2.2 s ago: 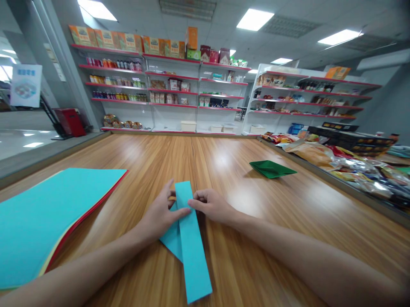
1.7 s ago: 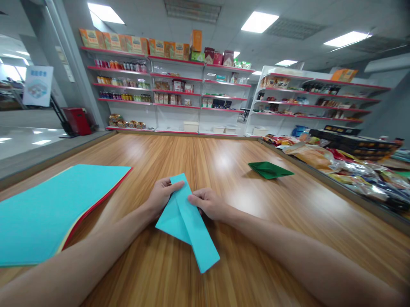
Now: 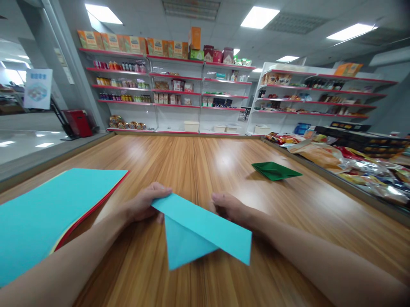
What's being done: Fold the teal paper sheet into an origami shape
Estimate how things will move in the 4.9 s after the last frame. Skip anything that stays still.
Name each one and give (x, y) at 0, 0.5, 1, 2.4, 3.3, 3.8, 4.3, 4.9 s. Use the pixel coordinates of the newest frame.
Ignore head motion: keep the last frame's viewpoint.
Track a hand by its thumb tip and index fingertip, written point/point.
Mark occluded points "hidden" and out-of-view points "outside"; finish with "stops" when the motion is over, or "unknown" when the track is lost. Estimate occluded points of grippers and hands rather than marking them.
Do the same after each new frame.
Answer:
folded teal paper: (197, 229) (211, 241) (213, 251) (177, 240) (177, 241) (164, 226) (191, 247) (171, 239)
left hand: (174, 191)/(162, 216) (192, 190)/(186, 206) (211, 208)/(204, 221) (188, 192)/(171, 205) (192, 196)/(176, 210) (172, 185)/(156, 199) (204, 203)/(191, 220) (186, 191)/(171, 207)
right hand: (212, 198)/(223, 219) (203, 218)/(219, 227) (196, 228)/(210, 232) (199, 262)/(217, 248) (191, 260)/(218, 244) (201, 262)/(204, 265) (189, 233)/(213, 237) (190, 255)/(210, 249)

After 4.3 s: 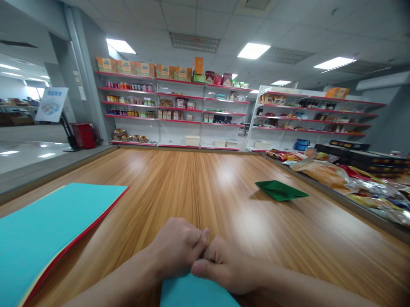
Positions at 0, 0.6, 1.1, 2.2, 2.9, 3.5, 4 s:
folded teal paper: (192, 292) (170, 279) (171, 273) (200, 209) (201, 206) (201, 198) (199, 195)
left hand: (207, 233)/(192, 253) (187, 217)/(170, 236) (192, 223)/(174, 240) (192, 239)/(212, 218) (204, 221)/(198, 243) (204, 226)/(197, 247) (203, 227)/(194, 246)
right hand: (190, 273)/(218, 278) (192, 305)/(215, 296) (193, 280)/(212, 288) (207, 220)/(209, 244) (203, 233)/(204, 248) (205, 242)/(206, 254) (205, 244)/(207, 253)

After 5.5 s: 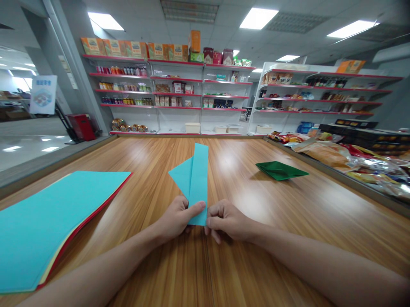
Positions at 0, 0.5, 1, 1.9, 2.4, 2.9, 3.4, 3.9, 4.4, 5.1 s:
folded teal paper: (194, 181) (195, 180) (198, 183) (201, 189) (201, 196) (200, 198) (200, 200) (197, 207) (197, 210) (196, 212)
left hand: (207, 203)/(196, 222) (206, 203)/(195, 223) (207, 208)/(195, 224) (209, 218)/(199, 227) (206, 214)/(205, 214) (204, 212)/(204, 213) (203, 216)/(206, 208) (202, 204)/(203, 200) (200, 208)/(203, 204) (200, 209)/(203, 203)
right hand: (209, 225)/(209, 236) (207, 224)/(208, 235) (208, 221)/(215, 235) (208, 216)/(216, 228) (209, 215)/(212, 226) (208, 216)/(209, 229) (211, 210)/(211, 220) (210, 215)/(211, 227) (211, 215)/(212, 228) (217, 205)/(216, 215)

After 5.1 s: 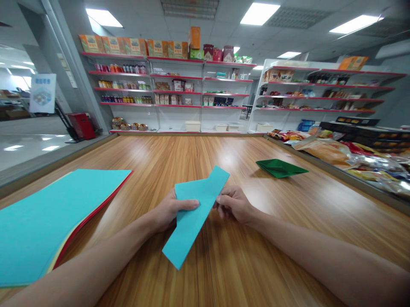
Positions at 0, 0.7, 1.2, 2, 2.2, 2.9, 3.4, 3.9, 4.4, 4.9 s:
left hand: (200, 204)/(203, 198) (200, 204)/(202, 200) (200, 205)/(201, 202) (201, 207)/(201, 203) (201, 208)/(200, 203) (198, 195)/(197, 192) (198, 200)/(198, 195) (200, 204)/(198, 203) (201, 208)/(200, 205) (201, 208)/(199, 204)
right hand: (216, 200)/(216, 209) (218, 194)/(220, 206) (220, 187)/(222, 199) (225, 179)/(227, 193) (229, 175)/(226, 181) (210, 197)/(215, 206) (211, 195)/(215, 202) (215, 188)/(223, 196) (222, 181)/(227, 187) (222, 181)/(227, 189)

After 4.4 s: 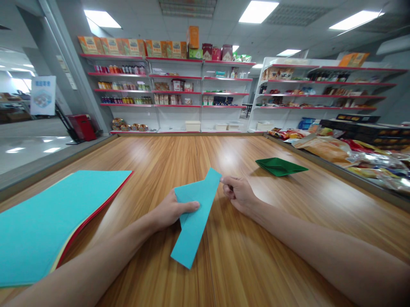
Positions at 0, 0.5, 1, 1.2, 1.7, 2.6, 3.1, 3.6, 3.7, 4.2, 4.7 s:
folded teal paper: (196, 208) (196, 208) (195, 204) (195, 200) (198, 196) (188, 183) (177, 178) (183, 181) (182, 181) (191, 186) (196, 197)
left hand: (202, 206)/(201, 203) (202, 206)/(200, 203) (202, 200)/(198, 200) (200, 197)/(197, 197) (204, 200)/(203, 197) (195, 187)/(192, 189) (188, 181)/(178, 191) (189, 182)/(182, 184) (190, 184)/(185, 183) (198, 190)/(194, 191) (203, 200)/(198, 204)
right hand: (222, 180)/(227, 186) (222, 180)/(228, 188) (214, 190)/(221, 197) (210, 196)/(216, 203) (211, 195)/(217, 201) (209, 209)/(212, 213) (207, 211)/(211, 214) (206, 209)/(208, 214) (205, 211)/(209, 214) (208, 213)/(213, 215) (211, 207)/(218, 210)

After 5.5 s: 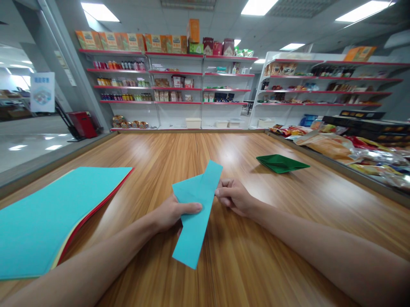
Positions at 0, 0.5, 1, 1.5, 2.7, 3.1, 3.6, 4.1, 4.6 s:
folded teal paper: (197, 204) (196, 209) (196, 210) (193, 203) (196, 212) (180, 212) (193, 207) (193, 211) (191, 214)
left hand: (202, 207)/(201, 204) (201, 211)/(200, 207) (202, 213)/(203, 208) (202, 206)/(201, 200) (200, 216)/(200, 212) (181, 215)/(185, 211) (196, 212)/(203, 205) (196, 217)/(192, 219) (193, 220)/(186, 224)
right hand: (215, 193)/(223, 197) (220, 187)/(227, 191) (225, 180)/(230, 184) (217, 189)/(218, 192) (222, 191)/(225, 193) (224, 181)/(227, 185) (209, 215)/(214, 219) (215, 210)/(221, 210) (222, 196)/(225, 198)

